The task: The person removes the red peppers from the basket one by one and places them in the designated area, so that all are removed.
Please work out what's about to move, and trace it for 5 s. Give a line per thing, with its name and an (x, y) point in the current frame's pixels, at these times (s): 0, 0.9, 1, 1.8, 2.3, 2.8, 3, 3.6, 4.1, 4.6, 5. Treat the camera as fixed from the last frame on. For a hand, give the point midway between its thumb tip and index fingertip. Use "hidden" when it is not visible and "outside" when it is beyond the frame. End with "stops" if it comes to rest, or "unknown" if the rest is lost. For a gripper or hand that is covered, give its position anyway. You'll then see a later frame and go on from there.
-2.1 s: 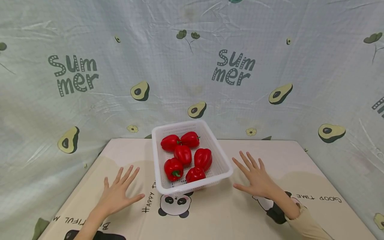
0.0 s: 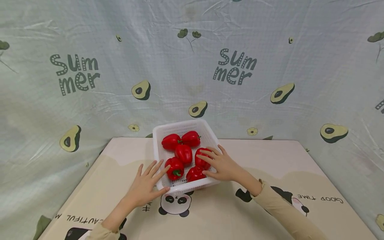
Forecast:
red bell pepper: (196, 175) (195, 174) (195, 173) (195, 173) (197, 169) (200, 166) (203, 164) (212, 159) (222, 155) (233, 152) (243, 148)
right hand: (198, 165) (189, 174) (189, 175) (190, 174) (192, 170) (193, 168) (196, 167) (208, 161) (222, 158) (228, 153) (237, 147)

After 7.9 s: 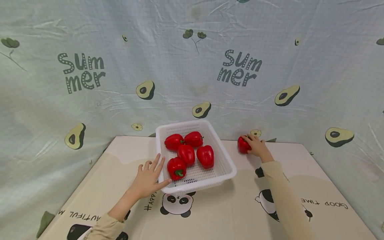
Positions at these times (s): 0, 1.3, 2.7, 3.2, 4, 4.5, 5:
right hand: (242, 144) (235, 143) (205, 153) (204, 153) (202, 155) (203, 157) (203, 160)

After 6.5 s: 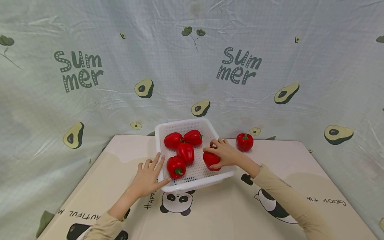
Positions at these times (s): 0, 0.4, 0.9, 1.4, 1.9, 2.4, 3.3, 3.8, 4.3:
red bell pepper: (212, 159) (215, 158) (219, 154) (226, 152) (234, 152) (243, 155) (262, 155) (266, 153) (265, 149)
right hand: (205, 160) (207, 159) (210, 157) (217, 155) (226, 155) (235, 157) (255, 156) (260, 152) (260, 149)

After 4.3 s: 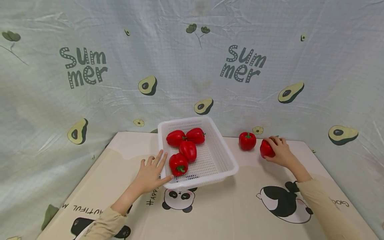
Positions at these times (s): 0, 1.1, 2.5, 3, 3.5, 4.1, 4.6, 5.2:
red bell pepper: (268, 148) (265, 140) stops
right hand: (262, 148) (260, 139) (257, 141) (259, 141) (257, 143) (246, 141) (228, 133) (205, 122)

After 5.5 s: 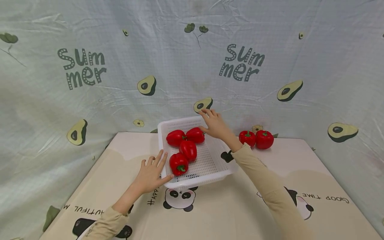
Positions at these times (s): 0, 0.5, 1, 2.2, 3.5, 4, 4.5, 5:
red bell pepper: (195, 135) (195, 135) (195, 135) (196, 137) (198, 136) (200, 135) (210, 137) (223, 141)
right hand: (196, 120) (194, 122) (192, 130) (194, 137) (196, 137) (197, 136) (205, 139) (219, 143)

